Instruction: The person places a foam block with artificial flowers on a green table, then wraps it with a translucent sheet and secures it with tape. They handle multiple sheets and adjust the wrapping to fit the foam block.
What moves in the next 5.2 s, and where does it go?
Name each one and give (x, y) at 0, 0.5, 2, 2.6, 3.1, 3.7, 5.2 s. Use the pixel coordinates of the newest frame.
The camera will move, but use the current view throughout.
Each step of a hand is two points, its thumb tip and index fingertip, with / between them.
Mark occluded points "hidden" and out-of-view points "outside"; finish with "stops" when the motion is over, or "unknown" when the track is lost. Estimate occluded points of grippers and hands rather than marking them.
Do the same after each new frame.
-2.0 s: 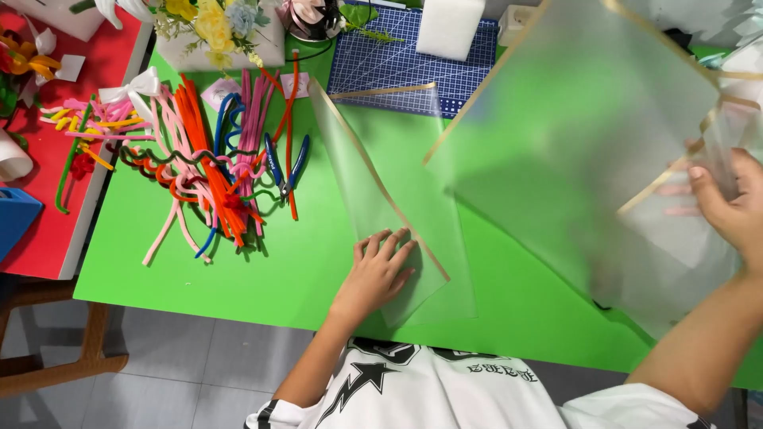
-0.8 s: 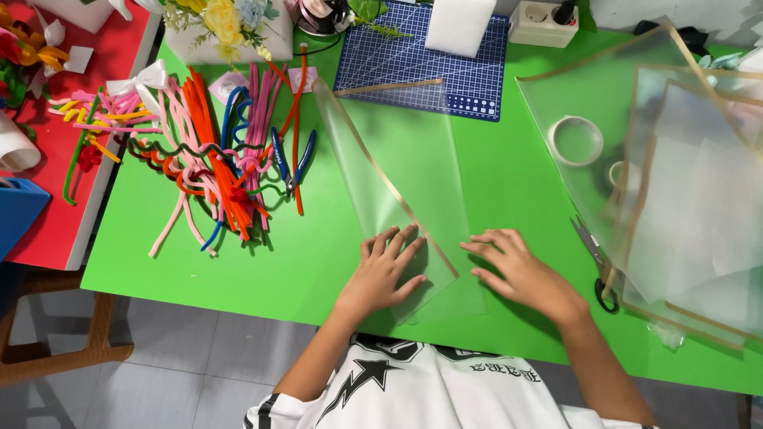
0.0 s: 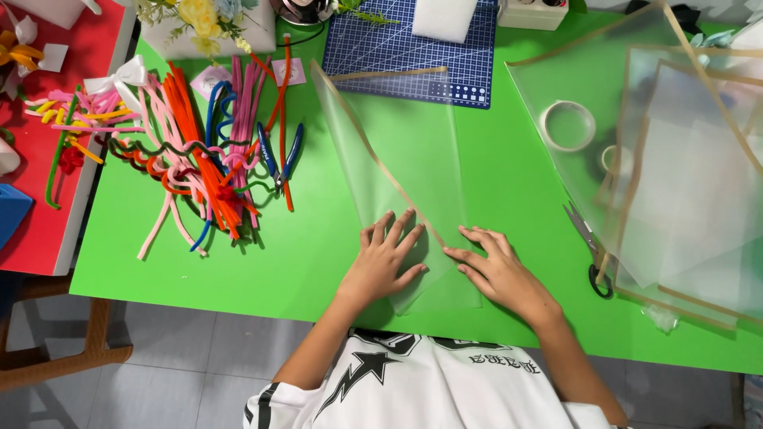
white foam block with artificial flowers: (444, 17) (444, 17) (444, 17) (444, 17) (444, 17) (440, 6) (448, 288)
left hand: (424, 269)/(424, 227) (399, 232)/(396, 197) (411, 285)/(409, 237) (410, 278)/(408, 231) (410, 279)/(408, 231) (409, 278)/(405, 229) (414, 286)/(410, 239)
right hand: (460, 269)/(448, 254) (460, 270)/(447, 255) (460, 269)/(448, 244) (458, 269)/(453, 236) (474, 132)/(479, 78) (449, 7)/outside (468, 262)/(469, 239)

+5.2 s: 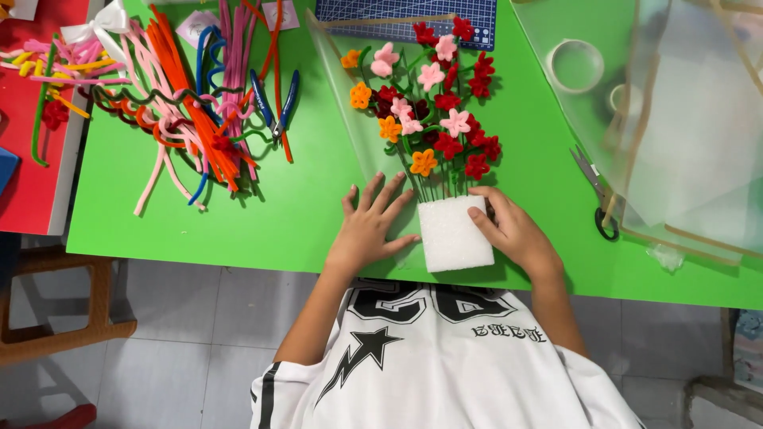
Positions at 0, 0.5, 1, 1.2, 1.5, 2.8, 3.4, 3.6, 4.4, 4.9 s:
left hand: (418, 238)/(413, 192) (418, 236)/(415, 189) (418, 233)/(410, 187) (415, 229)/(410, 190) (404, 247)/(403, 208) (408, 251)/(410, 213) (410, 251)/(411, 213) (407, 251)/(410, 214) (373, 250)/(398, 231) (376, 246)/(393, 234)
right hand: (473, 210)/(473, 188) (476, 213)/(481, 190) (455, 274)/(456, 210) (453, 272)/(454, 206) (455, 271)/(455, 207) (454, 266)/(461, 206) (452, 270)/(459, 212) (451, 271)/(450, 212) (447, 267)/(447, 209) (458, 263)/(459, 202)

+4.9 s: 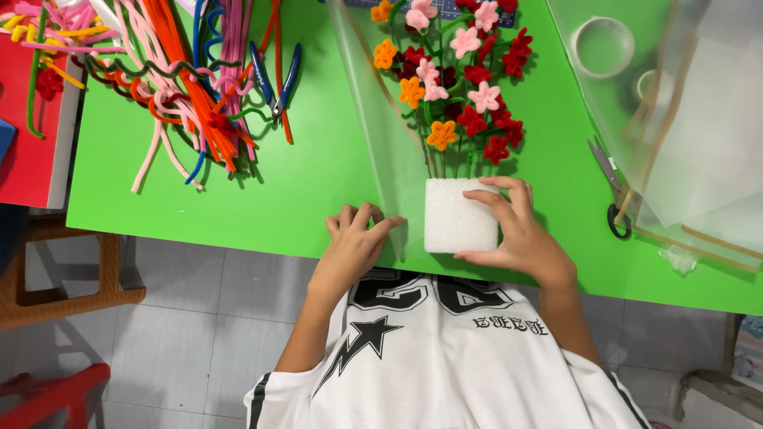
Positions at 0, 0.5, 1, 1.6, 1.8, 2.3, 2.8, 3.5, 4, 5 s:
white foam block with artificial flowers: (460, 212) (519, 162) (537, 148) (537, 148) (537, 148) (540, 139) (482, 192) (468, 229) (470, 230) (469, 223)
large translucent gold-edged sheet: (408, 125) (419, 131) (422, 128) (427, 127) (428, 128) (427, 129) (418, 129) (420, 143) (421, 141) (416, 126)
left hand: (378, 236)/(396, 225) (411, 240)/(403, 223) (419, 244)/(431, 210) (426, 244)/(441, 212) (426, 244)/(440, 212) (427, 246)/(441, 211) (425, 243)/(434, 205) (427, 244)/(429, 204) (428, 240)/(429, 204) (385, 227)/(407, 211)
right hand: (462, 258)/(466, 195) (515, 208)/(532, 146) (477, 237)/(476, 203) (476, 237)/(475, 210) (508, 217)/(509, 174) (535, 192)/(552, 106) (478, 247)/(487, 173) (466, 272)/(465, 219) stops

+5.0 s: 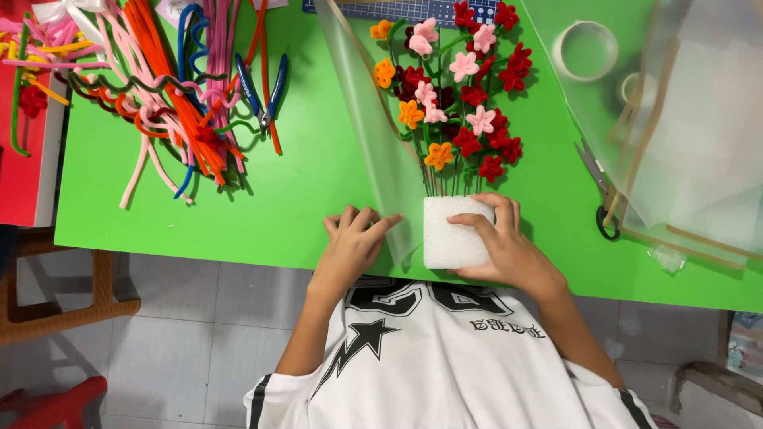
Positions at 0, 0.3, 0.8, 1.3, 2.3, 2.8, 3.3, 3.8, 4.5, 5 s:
white foam block with artificial flowers: (458, 229) (457, 226) (480, 204) (479, 217) stops
large translucent gold-edged sheet: (403, 133) (396, 129) (390, 92) outside (386, 21) (345, 94) (341, 115) (317, 113) stops
large translucent gold-edged sheet: (646, 83) (646, 83) (646, 83) (646, 83) (646, 83) (698, 80) hidden hidden (318, 72) (324, 109)
left hand: (375, 234)/(396, 219) (371, 225)/(382, 217) (317, 181)/(355, 158) (343, 81)/(407, 55) (359, 117)/(350, 70) (345, 173)/(347, 135) (355, 192)/(355, 153) (347, 183)/(340, 143) (239, 209)/(213, 171) (226, 207)/(217, 187)
right hand: (455, 274)/(454, 221) (455, 270)/(454, 220) (470, 248)/(480, 196) (466, 252)/(484, 200) (624, 215)/(627, 188) outside/(761, 178) unknown

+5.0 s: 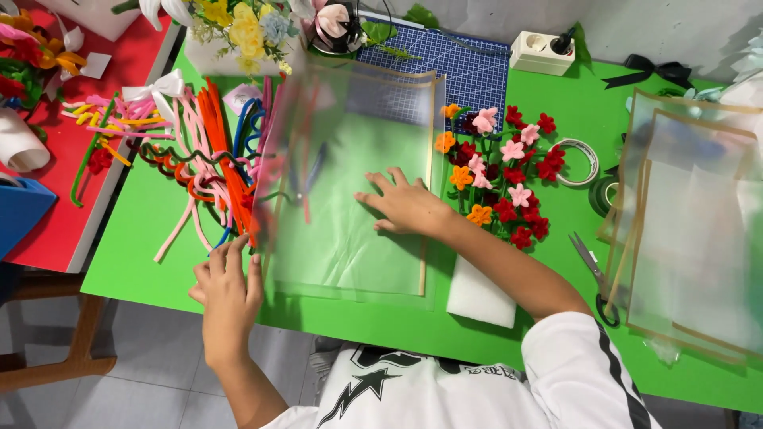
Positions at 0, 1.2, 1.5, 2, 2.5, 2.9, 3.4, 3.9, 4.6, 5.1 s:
small translucent gold-edged sheet: (703, 256) (703, 256) (703, 256) (703, 256) (706, 264) (686, 248) (569, 253) (544, 263) (505, 246) (500, 240)
narrow translucent gold-edged sheet: (706, 210) (706, 210) (706, 210) (706, 210) (706, 210) (706, 210) (706, 210) (706, 210) (706, 210) (699, 226)
left hand: (257, 261)/(251, 242) (257, 251)/(258, 225) (353, 234)/(352, 204) (438, 260)/(448, 239) (443, 266)/(451, 246) (467, 276)/(482, 257) (512, 280)/(533, 271) (478, 269)/(479, 271) (430, 264)/(438, 259) (428, 256)/(434, 251)
right hand: (373, 226)/(357, 193) (579, 274)/(576, 238) (628, 324)/(646, 290) (660, 317)/(661, 290) (609, 320)/(630, 285) (624, 309)/(627, 301) (521, 314)/(516, 304) (524, 348)/(515, 318) (650, 259)/(676, 233) (608, 321)/(613, 298)

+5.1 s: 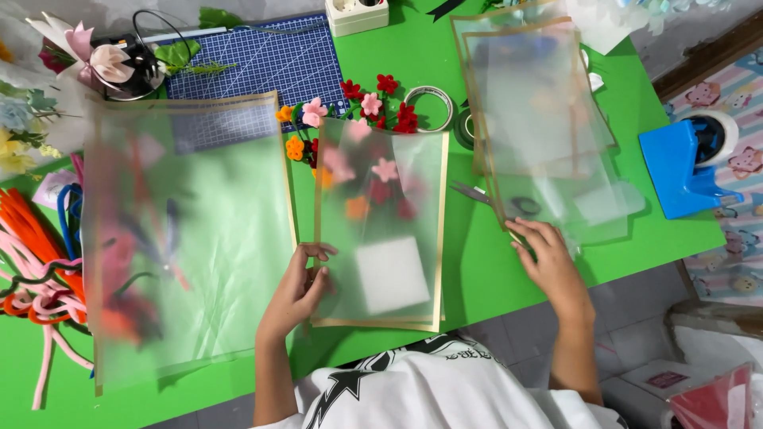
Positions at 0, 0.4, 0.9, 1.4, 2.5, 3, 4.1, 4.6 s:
small translucent gold-edged sheet: (381, 223) (387, 224) (392, 223) (390, 225) (366, 245) (367, 255) (364, 266) (361, 281)
narrow translucent gold-edged sheet: (539, 137) (537, 133) (511, 135) (531, 126) (415, 141) (319, 184) (339, 190) (326, 207)
narrow translucent gold-edged sheet: (527, 87) (527, 87) (527, 87) (527, 87) (527, 87) (527, 87) (518, 99) (362, 154)
left hand: (321, 269)/(325, 261) (333, 276)/(332, 267) (336, 277)/(336, 268) (335, 277)/(334, 271) (321, 283)/(342, 276) (326, 286)/(343, 274) (318, 280)/(337, 277) (318, 283)/(341, 274)
right hand: (514, 247)/(510, 225) (503, 233)/(513, 194) (550, 227)/(546, 228) (604, 190)/(581, 186) (436, 252)/(432, 231) (391, 327)/(377, 291) (583, 165)/(586, 160) (363, 267)/(354, 268)

